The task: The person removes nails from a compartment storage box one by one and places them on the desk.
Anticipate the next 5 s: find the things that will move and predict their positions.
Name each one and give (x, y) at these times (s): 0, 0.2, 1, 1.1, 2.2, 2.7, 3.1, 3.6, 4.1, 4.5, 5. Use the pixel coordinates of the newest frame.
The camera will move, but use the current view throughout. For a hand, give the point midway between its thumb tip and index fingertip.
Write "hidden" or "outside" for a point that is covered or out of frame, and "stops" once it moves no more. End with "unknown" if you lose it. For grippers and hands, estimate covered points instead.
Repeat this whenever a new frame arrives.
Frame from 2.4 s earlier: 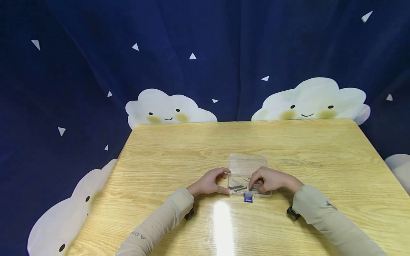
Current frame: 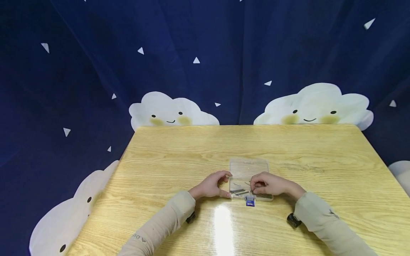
long metal nail: (256, 191) (256, 190) (263, 182) (264, 182) (281, 180) (284, 178) stops
right hand: (255, 192) (256, 190) (263, 177) (263, 177) (280, 168) (283, 168) (284, 168) (288, 165) unknown

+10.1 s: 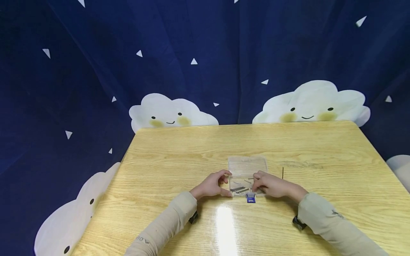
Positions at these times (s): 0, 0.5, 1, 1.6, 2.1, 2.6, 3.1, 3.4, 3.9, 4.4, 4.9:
long metal nail: hidden hidden hidden hidden hidden hidden (257, 185) (257, 183) (262, 180) (269, 177) (279, 173)
right hand: (257, 189) (257, 190) (256, 191) (257, 190) (257, 191) (256, 191) (256, 186) (259, 181) (265, 176) (273, 170) (279, 166)

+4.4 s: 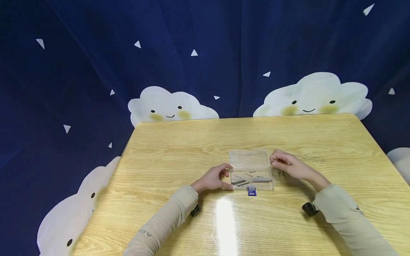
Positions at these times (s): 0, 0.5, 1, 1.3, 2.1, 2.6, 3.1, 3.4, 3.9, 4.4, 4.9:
long metal nail: (272, 171) (281, 167) (288, 168) (288, 167) (287, 164) stops
right hand: (274, 164) (281, 160) (287, 156) (288, 156) (292, 156) (287, 159) (282, 164) (278, 168) (271, 176) (267, 181) (266, 182)

